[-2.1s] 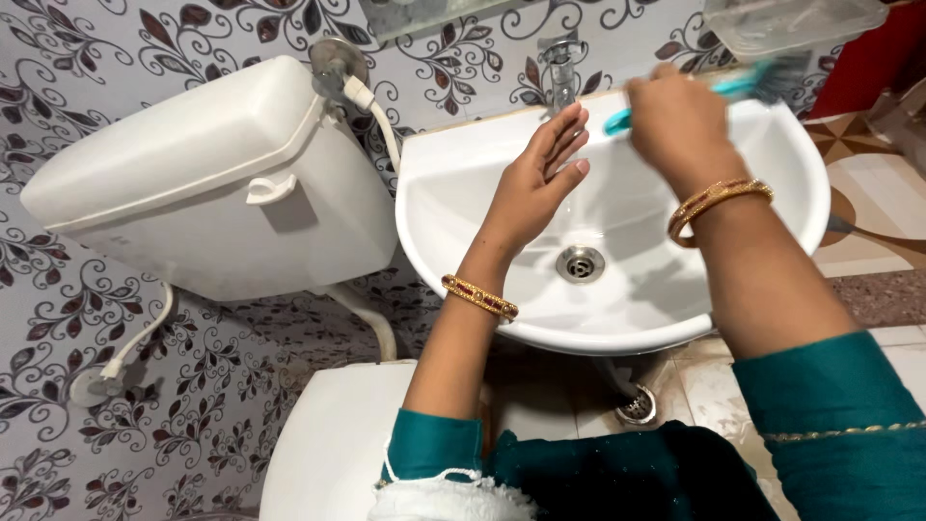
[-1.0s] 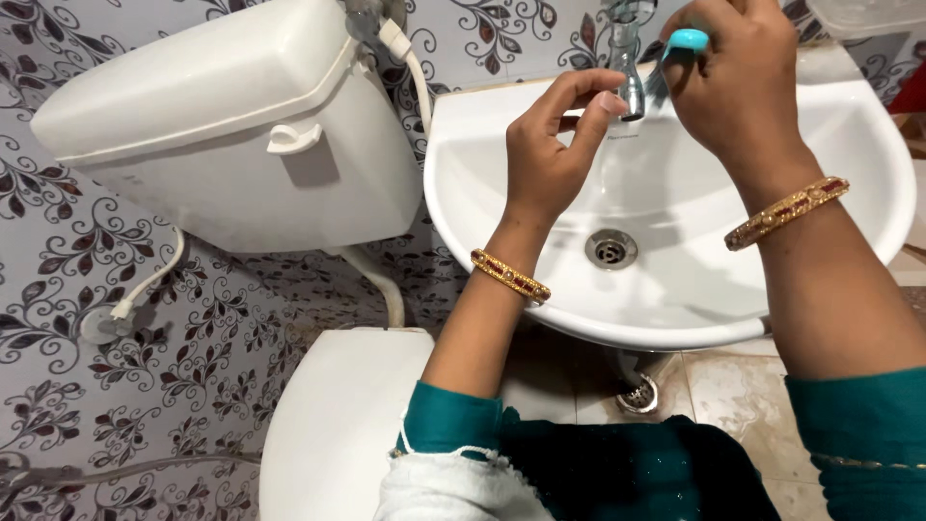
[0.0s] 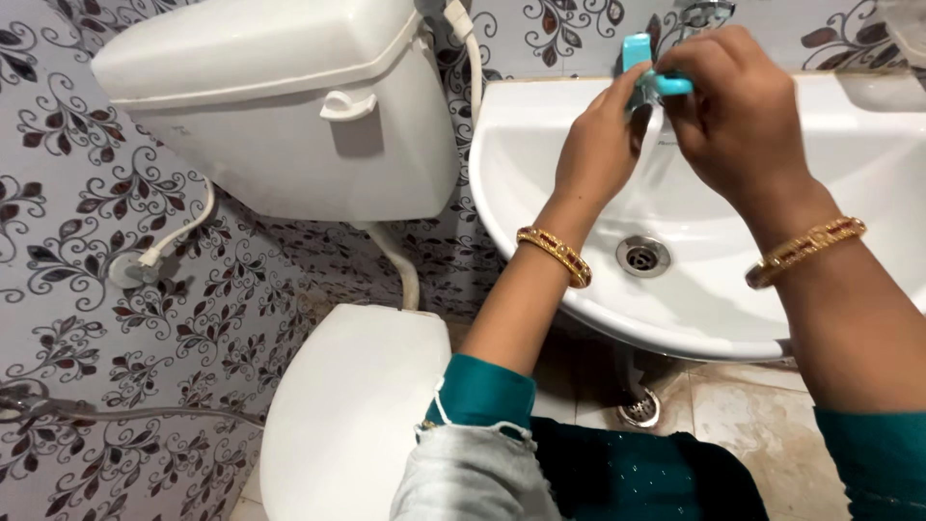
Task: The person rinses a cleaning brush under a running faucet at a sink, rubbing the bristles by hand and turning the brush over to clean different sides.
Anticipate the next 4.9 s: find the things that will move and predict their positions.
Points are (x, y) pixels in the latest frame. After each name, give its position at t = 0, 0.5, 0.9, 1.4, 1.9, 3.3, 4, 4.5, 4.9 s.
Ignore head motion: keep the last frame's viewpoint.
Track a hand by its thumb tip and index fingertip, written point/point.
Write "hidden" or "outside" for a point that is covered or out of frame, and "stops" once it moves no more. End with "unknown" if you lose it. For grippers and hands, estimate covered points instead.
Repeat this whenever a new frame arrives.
turquoise cleaning brush: (651, 78) (653, 89) (650, 74) (572, 96) (618, 110) (919, 183) outside (799, 196) (837, 145)
left hand: (645, 116)/(648, 60) (657, 131)/(650, 60) (647, 115)/(641, 48) (602, 109)/(594, 61) (632, 110)/(625, 73) outside/(923, 160) outside (789, 214)/(773, 203) (813, 215)/(809, 177)
right hand: (666, 79)/(674, 67) (653, 110)/(654, 83) (690, 83)/(689, 43) (632, 115)/(614, 88) (660, 82)/(661, 77) outside outside (754, 174)/(793, 135) (812, 147)/(827, 142)

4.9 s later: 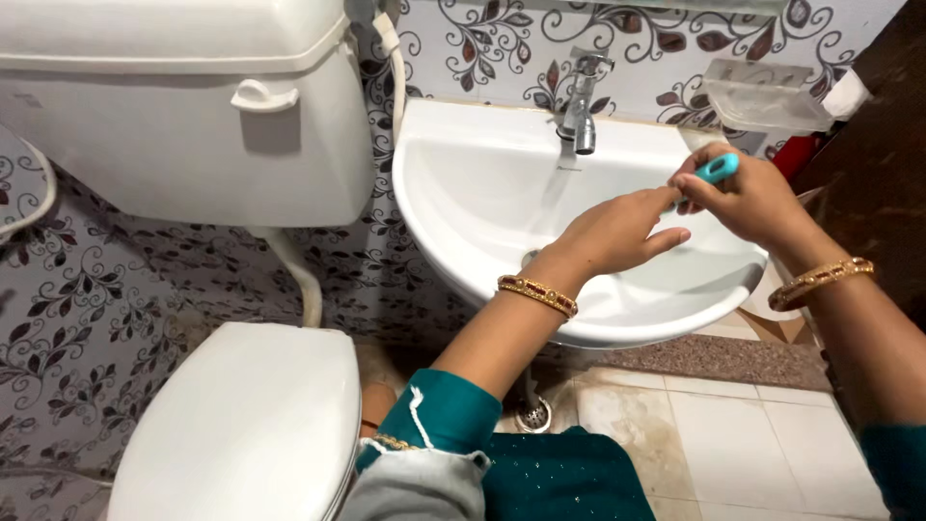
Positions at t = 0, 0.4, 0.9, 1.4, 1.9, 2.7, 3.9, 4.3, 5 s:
turquoise cleaning brush: (694, 185) (700, 224) (490, 188) (500, 138) (491, 137) (505, 191) (488, 170) (491, 152) (583, 157)
left hand: (683, 237)/(678, 208) (682, 250)/(680, 234) (480, 215)/(490, 191) (492, 156)/(500, 106) (489, 170)/(484, 163) (490, 203)/(495, 182) (484, 185)/(482, 168) (482, 166)/(474, 157) (565, 176)/(553, 176)
right hand: (678, 185)/(687, 183) (744, 153)/(741, 168) (494, 163)/(494, 177) (526, 111)/(512, 127) (490, 115)/(494, 115) (512, 158)/(512, 144) (503, 158)/(510, 125) (509, 140)/(531, 117) (574, 98)/(602, 65)

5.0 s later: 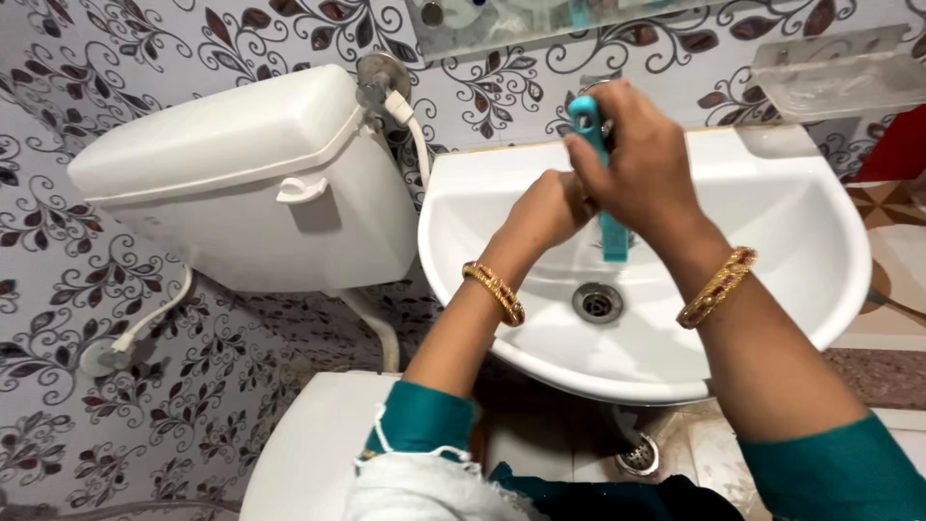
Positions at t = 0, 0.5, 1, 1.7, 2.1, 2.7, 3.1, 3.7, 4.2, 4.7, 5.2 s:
turquoise cleaning brush: (603, 188) (603, 177) (609, 194) (673, 128) (734, 109) (603, 179) (594, 204) (587, 224) (566, 208) (570, 211) (576, 228)
left hand: (598, 204)/(588, 204) (607, 180)/(598, 148) (616, 196)/(600, 172) (671, 234)/(672, 154) (682, 239)/(677, 151) (613, 183)/(613, 153) (600, 187)/(592, 156) (590, 213)/(577, 189) (585, 197)/(573, 159) (582, 196)/(574, 163) (584, 207)/(580, 195)
right hand: (568, 142)/(587, 107) (591, 129)/(620, 108) (586, 147)/(616, 133) (644, 125)/(670, 110) (703, 99)/(735, 87) (605, 134)/(634, 131) (583, 158)/(593, 122) (563, 182)/(576, 156) (567, 171)/(587, 147) (562, 176)/(574, 148) (564, 177)/(574, 152)

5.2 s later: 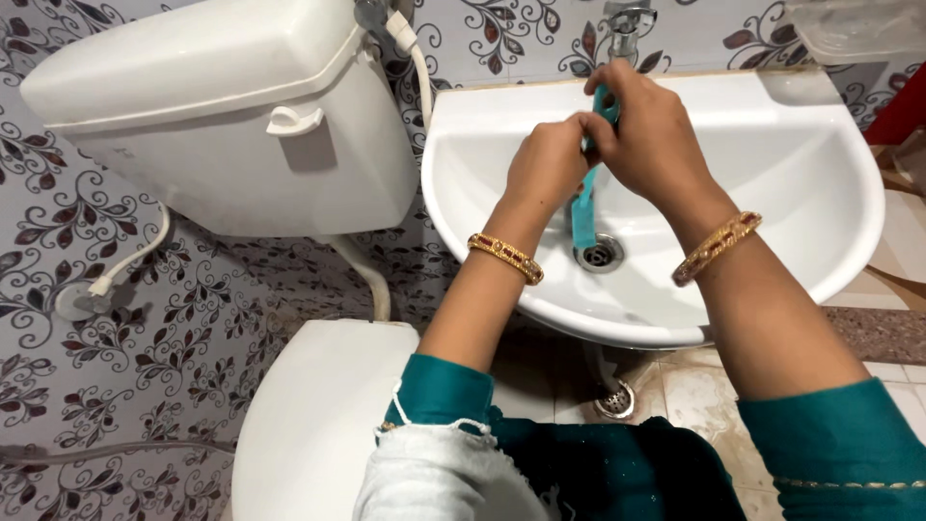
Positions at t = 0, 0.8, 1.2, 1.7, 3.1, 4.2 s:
turquoise cleaning brush: (589, 174) (583, 118) (586, 126) (561, 64) (494, 101) (578, 93)
left hand: (598, 152)/(593, 139) (607, 116)/(587, 97) (603, 114)/(591, 90) (586, 87)/(573, 34) (520, 110)/(512, 85) (581, 130)/(581, 94)
right hand: (584, 115)/(597, 85) (602, 69)/(621, 59) (588, 88)/(607, 59) (616, 77)/(631, 49) (546, 128)/(529, 97) (571, 129)/(554, 95)

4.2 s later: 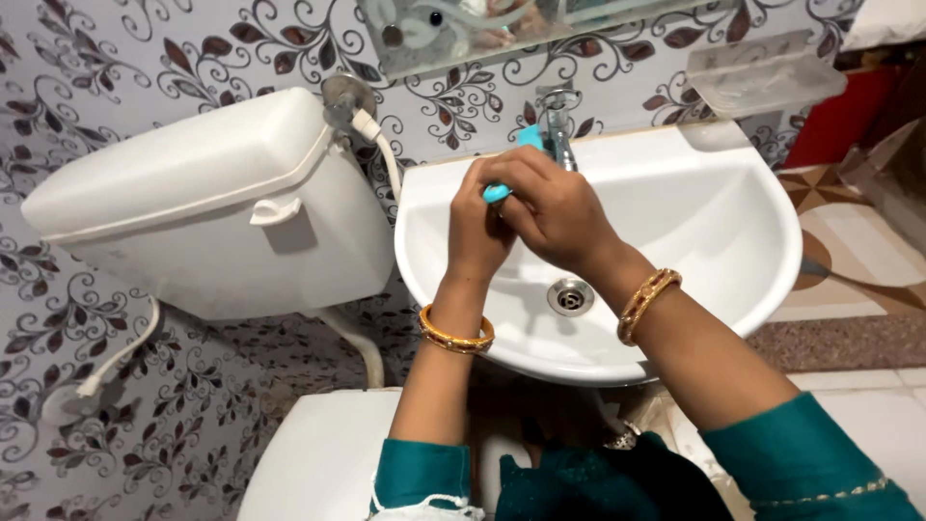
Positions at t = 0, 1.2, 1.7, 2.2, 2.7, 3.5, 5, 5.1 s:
turquoise cleaning brush: (512, 165) (623, 165) (712, 159) (794, 208) (783, 315) (481, 273) (686, 322) (724, 311)
left hand: (522, 192)/(517, 164) (551, 210)/(547, 174) (559, 221)/(559, 201) (569, 223)/(570, 215) (600, 282)/(606, 251) (503, 279)/(484, 267) (816, 488)/(758, 375) (858, 501)/(804, 379)
right hand: (508, 196)/(489, 171) (664, 163)/(671, 138) (747, 212)/(714, 191) (860, 252)/(830, 231) (865, 335)/(833, 318) (519, 278)/(507, 266) (790, 337)/(764, 321) (832, 335)/(803, 307)

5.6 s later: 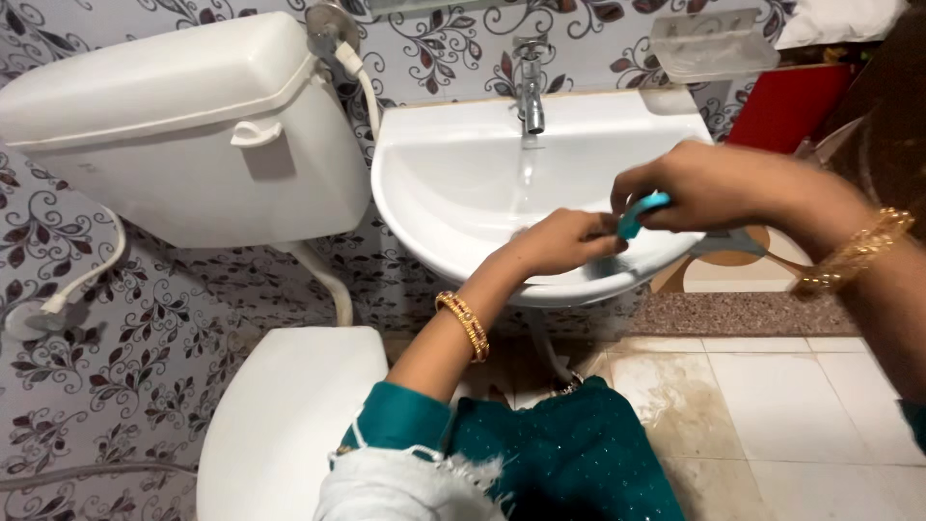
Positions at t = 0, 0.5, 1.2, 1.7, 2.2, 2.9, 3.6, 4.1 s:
turquoise cleaning brush: (627, 227) (569, 214) (564, 216) (567, 226) (481, 230) (432, 192) (454, 204) (486, 219)
left hand: (623, 249)/(630, 230) (590, 228)/(589, 219) (588, 226)/(583, 216) (575, 243)/(577, 233) (489, 251)/(479, 245) (441, 218)/(412, 201) (463, 231)/(443, 219) (492, 235)/(497, 231)
right hand: (631, 231)/(609, 210) (569, 218)/(563, 199) (565, 211)/(561, 197) (567, 221)/(562, 209) (477, 221)/(473, 210) (443, 196)/(441, 179) (474, 178)/(476, 179) (492, 237)/(491, 220)

